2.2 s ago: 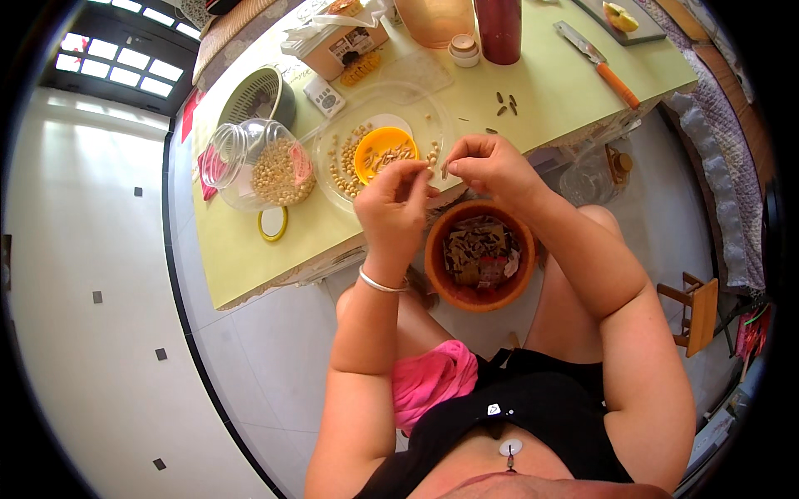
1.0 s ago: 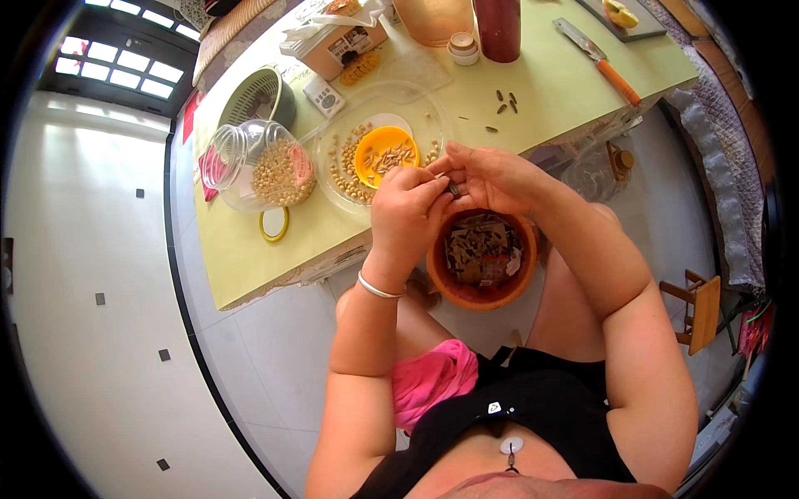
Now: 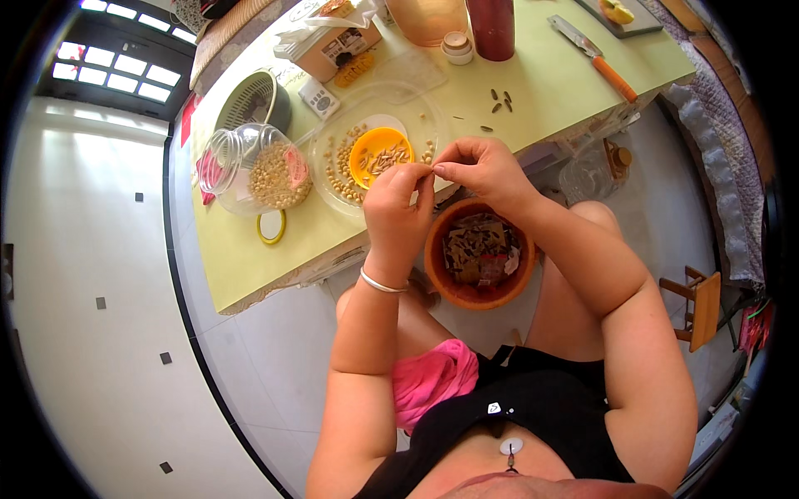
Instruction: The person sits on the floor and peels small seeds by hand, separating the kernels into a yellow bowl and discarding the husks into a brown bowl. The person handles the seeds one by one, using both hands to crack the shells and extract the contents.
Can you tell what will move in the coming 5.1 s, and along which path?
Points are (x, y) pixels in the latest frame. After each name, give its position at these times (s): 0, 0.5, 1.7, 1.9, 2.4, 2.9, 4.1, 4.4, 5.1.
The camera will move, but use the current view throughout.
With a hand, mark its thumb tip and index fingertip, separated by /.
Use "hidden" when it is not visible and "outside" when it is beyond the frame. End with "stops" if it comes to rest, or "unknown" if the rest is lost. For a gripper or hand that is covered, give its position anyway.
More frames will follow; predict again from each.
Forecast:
sunflower seed: (432, 167) (439, 167) (436, 169) (433, 169) (448, 218) hidden hidden hidden hidden
left hand: (431, 173)/(428, 168) (441, 174)/(437, 160) (435, 178)/(428, 161) (431, 175)/(425, 163) (366, 165)/(362, 158) (435, 209)/(439, 199) (439, 175)/(436, 160) (439, 177)/(437, 161) (431, 177)/(430, 159)
right hand: (437, 169)/(436, 168) (440, 166)/(438, 170) (445, 168)/(444, 171) (443, 168)/(441, 169) (455, 216)/(448, 212) (452, 156)/(441, 176) (441, 166)/(440, 167) stops

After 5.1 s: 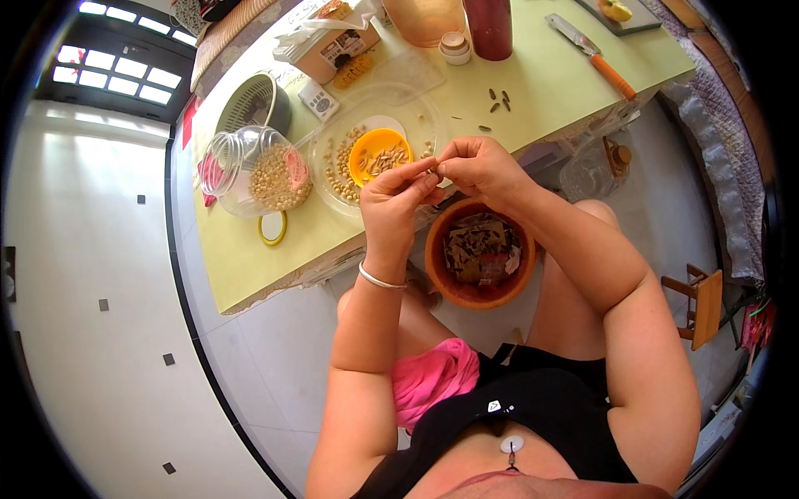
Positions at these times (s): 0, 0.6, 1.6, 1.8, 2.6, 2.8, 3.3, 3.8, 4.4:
sunflower seed: (437, 168) (430, 173) (442, 191) (441, 207) hidden hidden hidden hidden hidden
left hand: (430, 177)/(428, 159) (430, 179)/(428, 162) (362, 163)/(361, 153) (354, 166)/(354, 156) (449, 189)/(447, 171) (443, 183)/(441, 171) (429, 174)/(429, 162) (439, 180)/(438, 166) (438, 182)/(433, 164)
right hand: (441, 168)/(445, 169) (435, 171)/(436, 172) (440, 182)/(439, 182) (451, 210)/(449, 208) (448, 131)/(423, 164) (445, 134)/(419, 168) (436, 171)/(435, 173) (440, 172)/(438, 174) (443, 170)/(444, 175)

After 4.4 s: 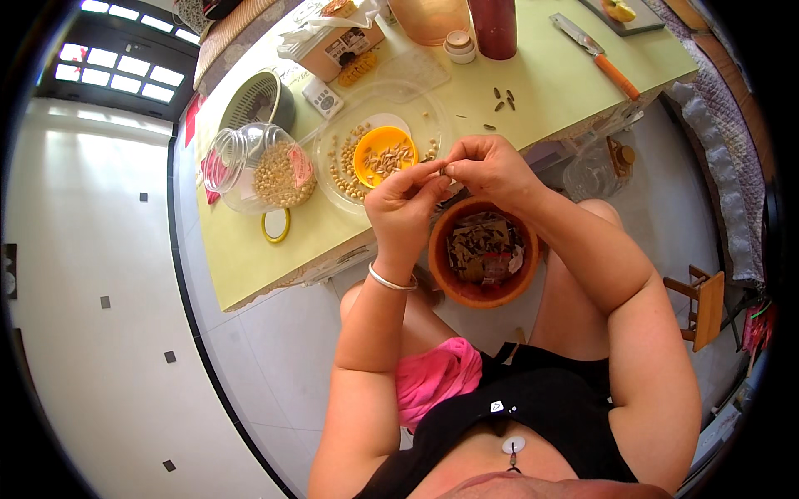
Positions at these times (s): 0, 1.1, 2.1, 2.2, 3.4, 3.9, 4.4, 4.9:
bunch of dark sunflower seeds: (503, 101) (503, 101) (503, 101) (503, 101) (503, 101) (503, 100) (485, 124) (474, 118)
left hand: (444, 180)/(439, 162) (368, 165)/(369, 161) (395, 169)/(393, 163) (397, 169)/(394, 163) (400, 166)/(392, 164) (411, 165)/(405, 161) (422, 165)/(417, 162) (450, 169)/(446, 167)
right hand: (448, 168)/(450, 173) (470, 238)/(464, 235) (442, 169)/(432, 168) (444, 168)/(432, 167) (453, 172)/(441, 169) (513, 104)/(500, 85) (493, 125)/(487, 100) (482, 116)/(479, 115)

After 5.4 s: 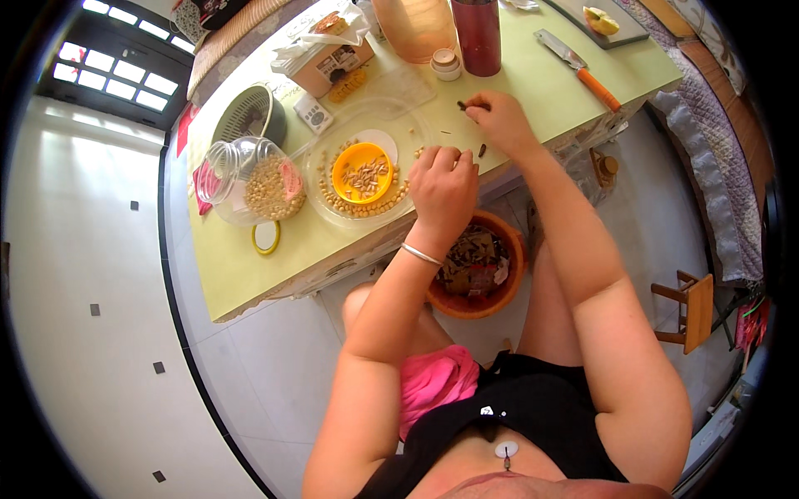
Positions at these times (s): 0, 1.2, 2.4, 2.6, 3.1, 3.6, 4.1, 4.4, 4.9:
bunch of dark sunflower seeds: (467, 107) hidden hidden hidden hidden hidden hidden hidden (442, 205)
sunflower seed: hidden (437, 148) (436, 161) (435, 162) (434, 171) (442, 177) (446, 199) hidden hidden
left hand: (475, 167)/(471, 155) (430, 150)/(428, 147) (438, 169)/(435, 157) (435, 170)/(431, 158) (432, 178)/(429, 164) (435, 182)/(439, 174) (438, 202)/(436, 197) (362, 180)/(359, 175) (429, 204)/(434, 189)
right hand: (469, 110)/(469, 107) (443, 146)/(440, 148) (436, 163)/(440, 165) (434, 164)/(438, 166) (438, 171)/(443, 173) (443, 178)/(443, 179) (448, 208)/(445, 204) (455, 244)/(452, 243) (438, 147)/(414, 183)

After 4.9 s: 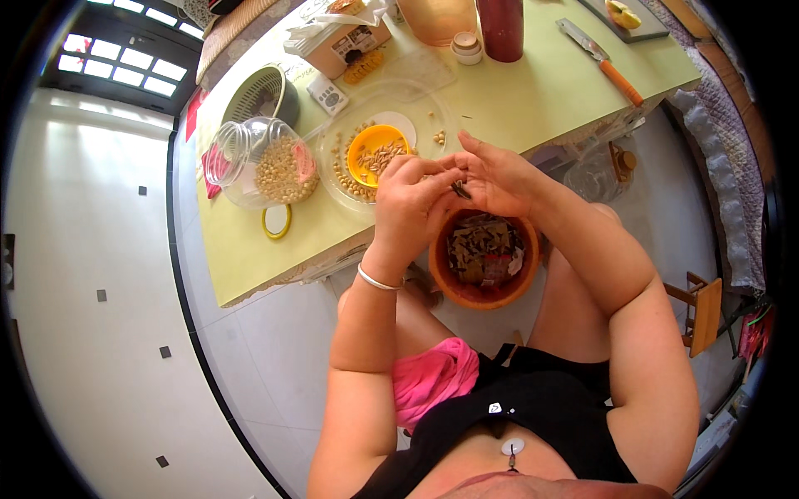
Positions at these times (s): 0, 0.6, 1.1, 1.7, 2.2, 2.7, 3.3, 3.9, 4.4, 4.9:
bunch of dark sunflower seeds: (462, 191) hidden hidden hidden hidden hidden (476, 167) (460, 183) hidden hidden
left hand: (448, 190)/(454, 174) (445, 173)/(444, 161) (453, 171)/(452, 157) (446, 172)/(442, 158) (442, 189)/(443, 182) (367, 167)/(366, 162) (424, 200)/(426, 191) (448, 183)/(454, 165) (446, 170)/(448, 159) (448, 171)/(448, 160)
right hand: (458, 132)/(433, 167) (451, 163)/(450, 168) (454, 164)/(455, 166) (454, 163)/(457, 167) (462, 179)/(462, 180) (462, 233)/(466, 230) (463, 134)/(445, 163) (465, 121)/(427, 159) (452, 163)/(452, 167) (455, 164)/(456, 168)

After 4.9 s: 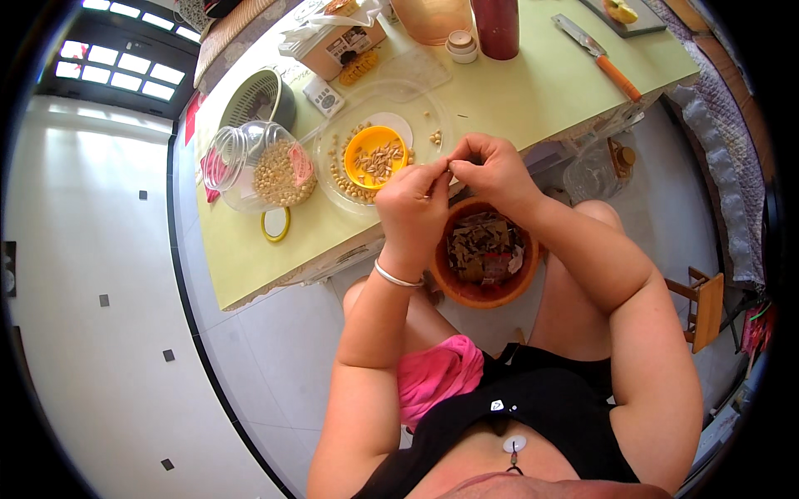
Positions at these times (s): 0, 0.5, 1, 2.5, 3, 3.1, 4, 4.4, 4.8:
sunflower seed: (449, 165) (447, 169) (448, 195) hidden hidden hidden hidden hidden hidden
sunflower seed: hidden hidden hidden (447, 162) (450, 168) (449, 166) (443, 170) (448, 187) hidden
left hand: (445, 171)/(444, 160) (443, 172)/(441, 162) (390, 166)/(389, 157) (445, 169)/(444, 157) (451, 170)/(451, 162) (449, 172)/(448, 161) (437, 176)/(434, 161) (390, 163)/(388, 151) (380, 168)/(376, 162)
right hand: (452, 164)/(453, 168) (455, 170)/(456, 170) (459, 192)/(454, 192) (450, 165)/(448, 167) (450, 165)/(450, 166) (451, 167)/(451, 167) (450, 168)/(450, 172) (449, 183)/(447, 182) (449, 192)/(444, 199)

